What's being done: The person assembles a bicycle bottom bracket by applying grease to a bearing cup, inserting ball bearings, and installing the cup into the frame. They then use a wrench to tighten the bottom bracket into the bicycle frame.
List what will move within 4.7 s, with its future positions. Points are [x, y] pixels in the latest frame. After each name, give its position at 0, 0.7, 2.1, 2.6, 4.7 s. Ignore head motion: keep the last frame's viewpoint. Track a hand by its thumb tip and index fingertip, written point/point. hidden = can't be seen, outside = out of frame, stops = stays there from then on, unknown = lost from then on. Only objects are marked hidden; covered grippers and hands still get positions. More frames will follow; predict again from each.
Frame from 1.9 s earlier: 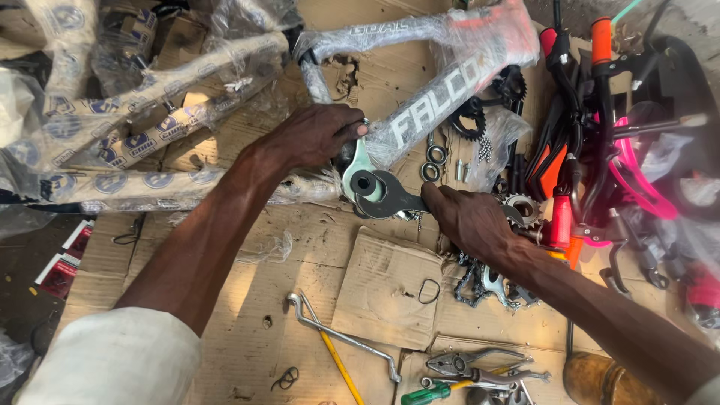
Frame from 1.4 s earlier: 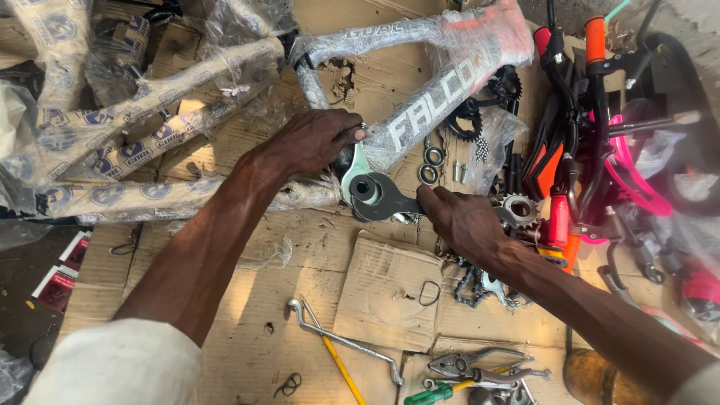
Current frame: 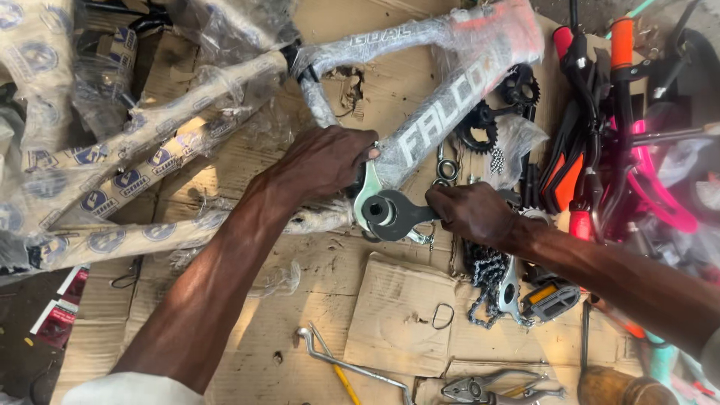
plastic-wrapped Falcon bicycle frame: [321, 109] [320, 111] [310, 112] [303, 108] outside
large black double-ended wrench: [439, 214] [437, 209] [423, 345] stops
left hand: [359, 159]/[354, 165] [361, 162]/[358, 167] [375, 156]/[353, 143] [328, 104]/[293, 93] unknown
right hand: [435, 209]/[439, 206] [435, 205]/[435, 200] [390, 229]/[406, 232] [422, 157]/[421, 161] [357, 51]/outside

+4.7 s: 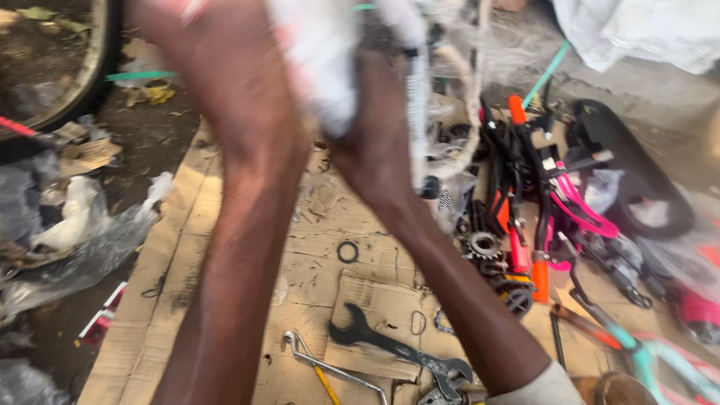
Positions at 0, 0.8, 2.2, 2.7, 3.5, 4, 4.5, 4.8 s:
plastic-wrapped Falcon bicycle frame: [377, 68] [349, 136] [314, 182] [314, 181] [305, 177] [302, 183] [305, 188] [307, 197]
right hand: [320, 120]/[352, 59] [399, 189]/[406, 182] [392, 228]/[395, 221] [366, 271]/[363, 261] [516, 325]/[517, 322] outside outside outside

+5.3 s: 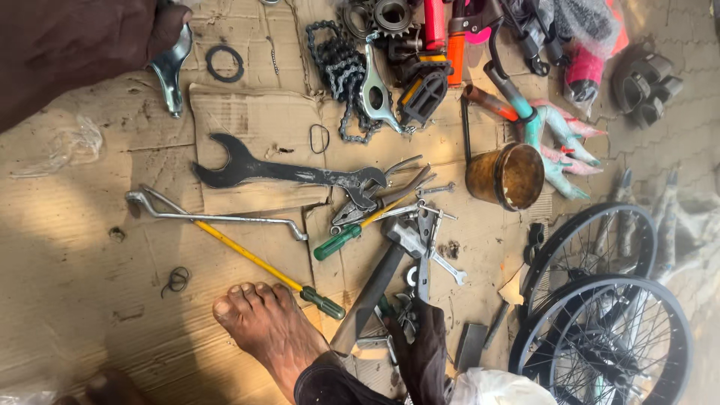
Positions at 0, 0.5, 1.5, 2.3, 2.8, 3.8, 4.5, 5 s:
silver slip-joint pliers: hidden hidden [427, 301] [405, 264] [389, 236] [275, 123] [147, 165] [147, 165]
flat steel tool with T-handle: [425, 261] [426, 271] [454, 274] [437, 204] stops
left hand: [178, 19]/[123, 34] outside/[163, 26] [200, 2]/[148, 9] outside/[171, 30] [220, 14]/[177, 34] [224, 15]/[176, 20] [193, 1]/[178, 18] [226, 27]/[185, 40]
right hand: [388, 323]/[410, 300] [409, 307]/[431, 292] [452, 308]/[478, 280] [261, 301]/[258, 285] [414, 244]/[417, 237] [291, 151]/[280, 132] [248, 32]/[235, 14] outside

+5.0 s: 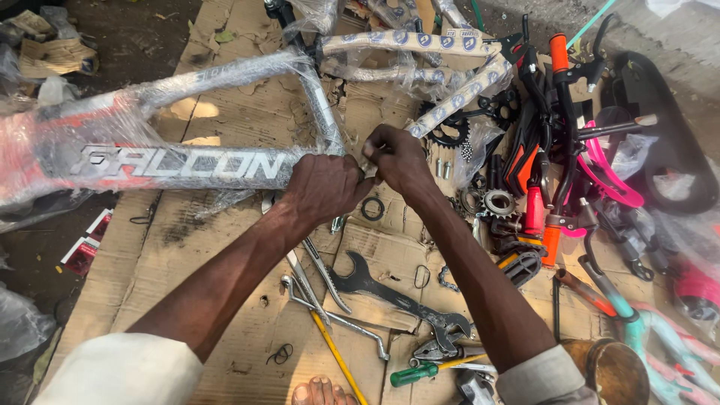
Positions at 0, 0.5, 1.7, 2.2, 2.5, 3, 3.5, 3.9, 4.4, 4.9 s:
crumpled plastic and paper wrapping: [388, 158] [393, 154] [395, 155] [396, 156] [398, 157] [389, 167] [389, 170] [395, 168] [397, 168] [389, 173]
left hand: [371, 182]/[340, 183] [372, 183]/[344, 168] [357, 209]/[346, 161] [361, 212]/[350, 166] [356, 212]/[351, 168] [350, 212]/[351, 167] [336, 121]/[302, 99] [331, 116]/[306, 103] stops
right hand: [366, 148]/[369, 152] [483, 156]/[489, 149] [379, 161]/[377, 167] [388, 156]/[383, 167] [384, 160]/[388, 169] [372, 180]/[381, 183] [371, 180]/[375, 182] [373, 168]/[383, 173] [371, 181]/[375, 184] [369, 195]/[376, 195]

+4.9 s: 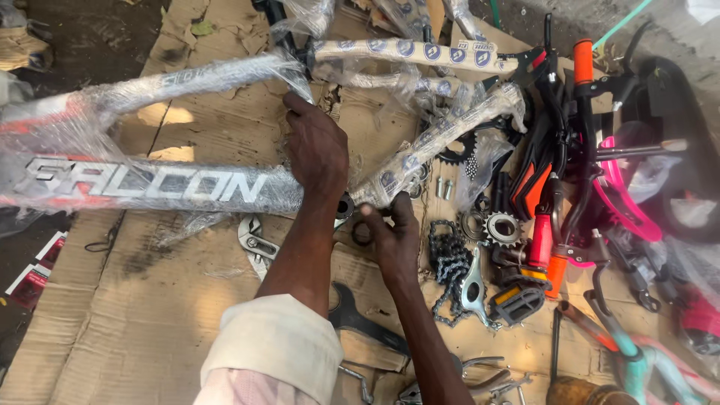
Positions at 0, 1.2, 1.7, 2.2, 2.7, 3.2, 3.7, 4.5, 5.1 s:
crumpled plastic and paper wrapping: [386, 186] [380, 211] [385, 198] [376, 206] [374, 189] [477, 330] [385, 187] [387, 174] [384, 170]
left hand: [324, 120]/[297, 105] [320, 113]/[289, 100] [345, 106]/[296, 80] [379, 151]/[360, 164] [323, 104]/[286, 79] [326, 110]/[277, 79] [362, 174]/[356, 171] [348, 101]/[348, 105] [369, 180]/[352, 165]
right hand: [363, 210]/[370, 208] [382, 265]/[388, 297] [388, 231]/[406, 210] [373, 204]/[365, 187] [356, 200]/[355, 197] [470, 317]/[456, 316] [387, 192]/[378, 199] [362, 193]/[367, 192] [368, 189]/[369, 190]

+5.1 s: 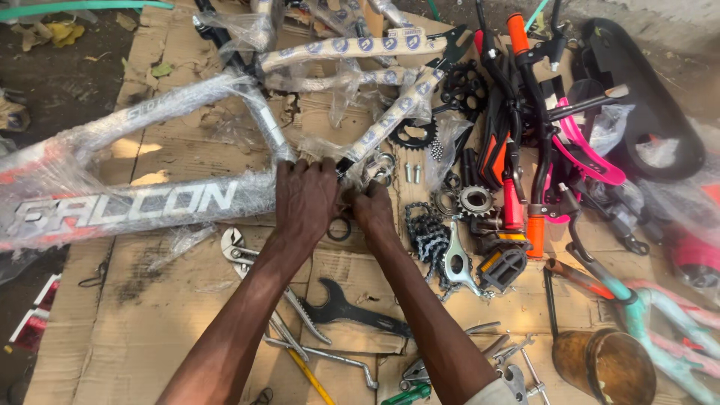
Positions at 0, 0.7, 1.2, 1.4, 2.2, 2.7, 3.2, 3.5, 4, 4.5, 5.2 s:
plastic-wrapped Falcon bicycle frame: [268, 128] [255, 101] [243, 83] [245, 84] [246, 86] [258, 111] [261, 124] [261, 126] [258, 125] [261, 121] [266, 125]
crumpled plastic and paper wrapping: [362, 171] [364, 145] [364, 138] [367, 144] [367, 141] [385, 177] [456, 228] [419, 210] [322, 152] [397, 126] [325, 114]
left hand: [347, 181]/[328, 170] [336, 139]/[319, 137] [339, 105]/[317, 124] [340, 105]/[321, 114] [345, 96]/[321, 127] [352, 132]/[330, 140] [357, 174]/[328, 168] [341, 132]/[325, 154] [276, 113]/[282, 125] [349, 168]/[334, 142] [296, 137]/[276, 117]
right hand: [350, 191]/[352, 193] [349, 149]/[348, 142] [344, 143]/[346, 140] [341, 147]/[346, 141] [354, 150]/[351, 149] [364, 192]/[369, 185] [444, 234]/[441, 201] [395, 214]/[400, 175] [353, 153]/[346, 138] [398, 147]/[396, 139] [348, 127]/[356, 89]

